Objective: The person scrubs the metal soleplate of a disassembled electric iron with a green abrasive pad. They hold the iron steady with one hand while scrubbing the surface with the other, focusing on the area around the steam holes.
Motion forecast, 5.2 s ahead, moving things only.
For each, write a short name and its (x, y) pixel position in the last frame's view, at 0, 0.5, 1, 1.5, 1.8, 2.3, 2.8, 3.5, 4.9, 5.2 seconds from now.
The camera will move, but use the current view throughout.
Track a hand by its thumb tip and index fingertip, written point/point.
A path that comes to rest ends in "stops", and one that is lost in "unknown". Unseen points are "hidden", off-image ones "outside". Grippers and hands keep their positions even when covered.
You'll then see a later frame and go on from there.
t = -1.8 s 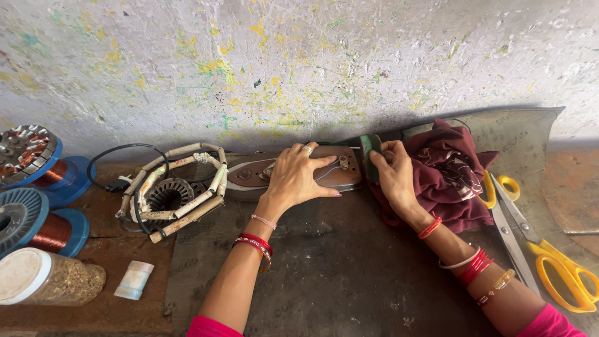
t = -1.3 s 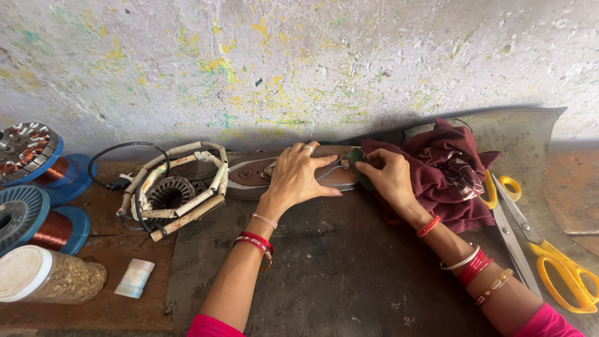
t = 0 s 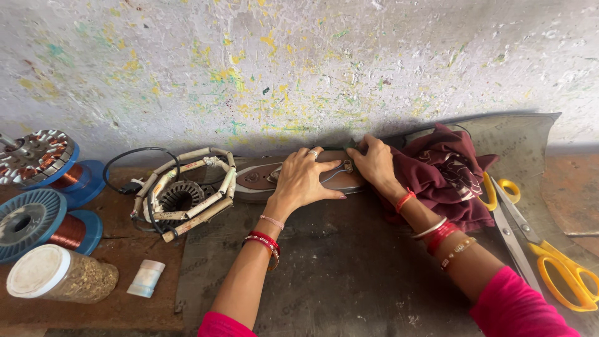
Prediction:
green abrasive pad: (356, 147) (370, 166) (376, 163) (374, 162) (368, 163) (355, 151) (361, 162) (361, 151) (346, 180) (346, 182)
left hand: (342, 199)/(337, 163) (341, 200)/(337, 163) (341, 201)/(336, 163) (340, 201)/(336, 163) (341, 200)/(337, 162) (341, 199)/(337, 163) (341, 199)/(337, 162) (341, 200)/(335, 150) stops
right hand: (350, 150)/(362, 150) (368, 155)/(373, 162) (375, 150)/(375, 155) (373, 151)/(373, 153) (364, 159)/(366, 154) (352, 155)/(363, 155) (356, 161)/(370, 162) (362, 151)/(361, 154) (353, 176)/(348, 170) (353, 181)/(346, 172)

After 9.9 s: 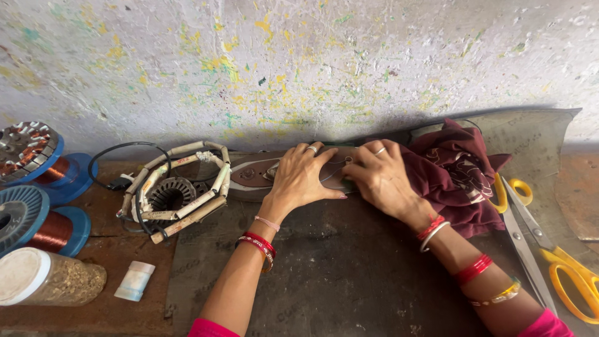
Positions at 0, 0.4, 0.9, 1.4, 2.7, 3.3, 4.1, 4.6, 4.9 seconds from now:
green abrasive pad: (349, 185) (353, 181) (365, 157) (362, 158) (353, 153) (352, 156) (356, 152) (353, 153) (351, 155)
brown metal iron plate: (328, 171) (330, 170) (330, 161) stops
left hand: (341, 198)/(332, 149) (342, 199)/(333, 149) (340, 189)/(331, 138) (344, 187)/(327, 136) (343, 182)/(318, 139) (340, 183)/(319, 131) (341, 182)/(321, 134) (341, 182)/(321, 139) (341, 184)/(322, 142)
right hand: (351, 177)/(346, 170) (353, 176)/(350, 168) (371, 153)/(371, 147) (365, 158)/(369, 146) (360, 167)/(354, 152) (370, 179)/(351, 159) (376, 160)/(359, 147) (374, 170)/(355, 155) (371, 179)/(351, 159)

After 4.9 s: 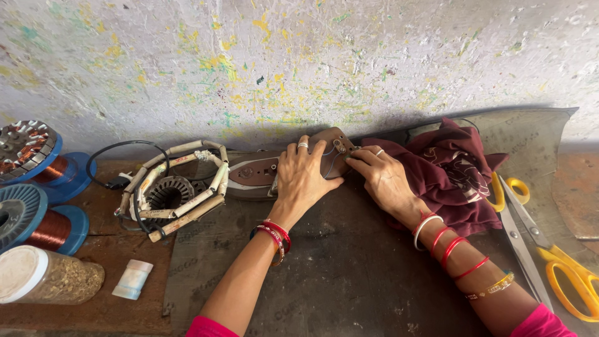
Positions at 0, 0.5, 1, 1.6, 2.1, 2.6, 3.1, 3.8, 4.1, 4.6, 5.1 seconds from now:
green abrasive pad: (350, 154) (342, 162) (346, 158) (346, 154) (347, 156) (340, 162) (339, 161) (344, 159) (348, 159) (333, 171) (344, 160)
right hand: (370, 178)/(350, 158) (360, 182)/(341, 164) (368, 180)/(345, 161) (367, 163)/(350, 154) (365, 167)/(350, 157) (357, 178)/(341, 168) (354, 177)/(340, 168) (360, 182)/(342, 163) (361, 189)/(340, 168) (347, 188)/(333, 174) (360, 178)/(346, 161)

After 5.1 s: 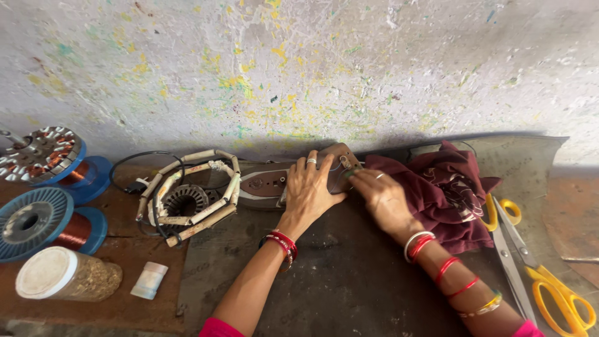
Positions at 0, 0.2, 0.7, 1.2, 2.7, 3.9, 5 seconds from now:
green abrasive pad: (351, 173) (350, 172) (344, 180) (344, 176) (342, 182) (348, 177) (348, 174)
right hand: (366, 191)/(353, 174) (363, 195)/(349, 177) (357, 191)/(353, 185) (360, 197)/(341, 180) (360, 198)/(344, 183) (368, 190)/(351, 177) (368, 191)/(353, 177)

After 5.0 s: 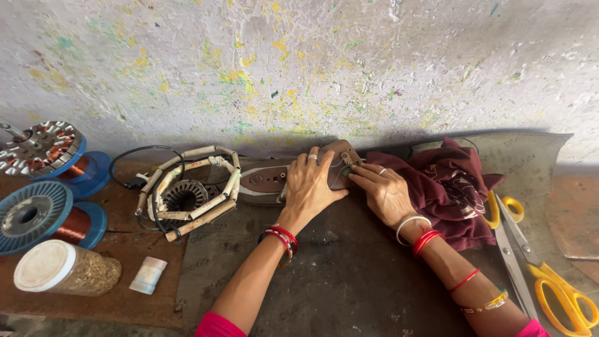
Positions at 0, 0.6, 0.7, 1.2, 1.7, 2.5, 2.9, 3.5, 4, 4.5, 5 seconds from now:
green abrasive pad: (348, 171) (345, 173) (335, 177) (348, 173) (355, 179) (351, 170) (347, 176) (345, 179) (351, 174) (369, 167) (371, 165)
left hand: (345, 194)/(330, 151) (339, 190)/(332, 146) (330, 186)/(333, 144) (343, 197)/(332, 149) (342, 195)/(331, 149) (344, 195)/(331, 149) (342, 195)/(332, 147) (332, 189)/(335, 146) (344, 193)/(333, 147) stops
right hand: (368, 188)/(352, 174) (354, 190)/(342, 176) (353, 196)/(340, 180) (365, 194)/(348, 176) (349, 187)/(356, 178) (357, 182)/(354, 171) (360, 187)/(347, 177) (356, 195)/(341, 180) (367, 196)/(349, 173) (377, 184)/(362, 166) (370, 181)/(363, 166)

